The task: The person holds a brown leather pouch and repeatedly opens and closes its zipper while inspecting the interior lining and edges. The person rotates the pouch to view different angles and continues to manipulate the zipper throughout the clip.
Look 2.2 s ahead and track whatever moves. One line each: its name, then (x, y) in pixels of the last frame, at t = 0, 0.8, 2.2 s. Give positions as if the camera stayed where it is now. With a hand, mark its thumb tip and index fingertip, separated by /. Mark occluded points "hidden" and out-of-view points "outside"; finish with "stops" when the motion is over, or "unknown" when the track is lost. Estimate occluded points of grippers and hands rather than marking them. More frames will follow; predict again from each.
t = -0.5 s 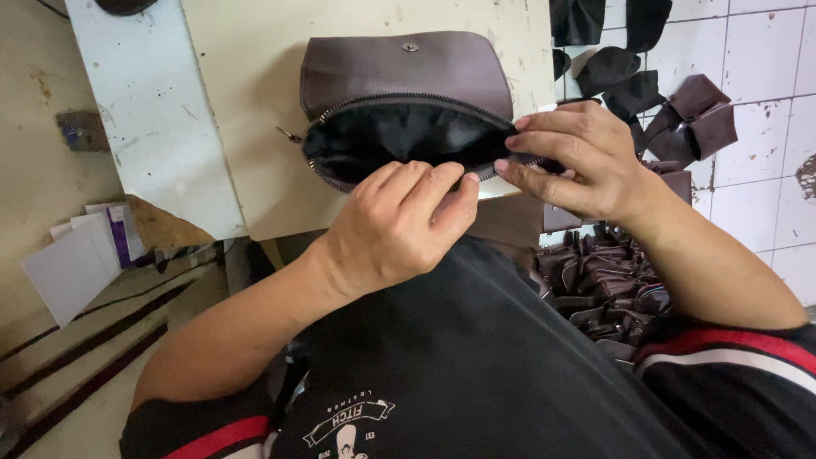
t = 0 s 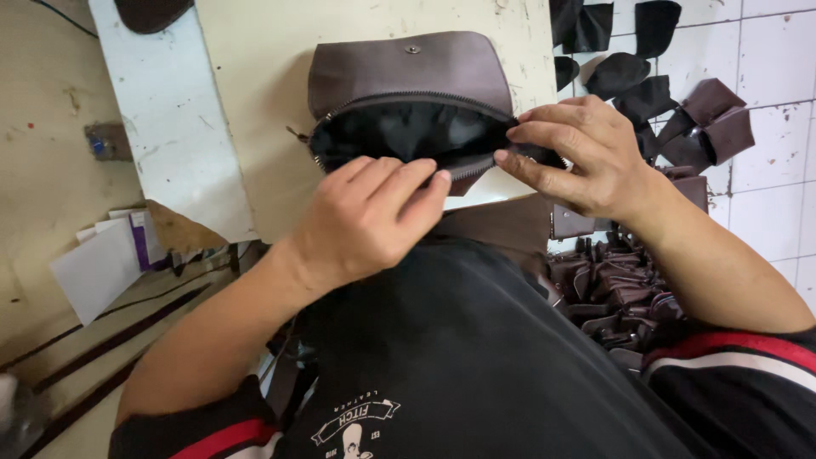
brown leather zipper pouch: (411, 115) (398, 114) (384, 114)
left hand: (439, 175)/(436, 185) (359, 151)/(369, 157) (356, 175)/(302, 192)
right hand: (514, 152)/(499, 155) (438, 151)/(418, 146) (381, 161)/(386, 160)

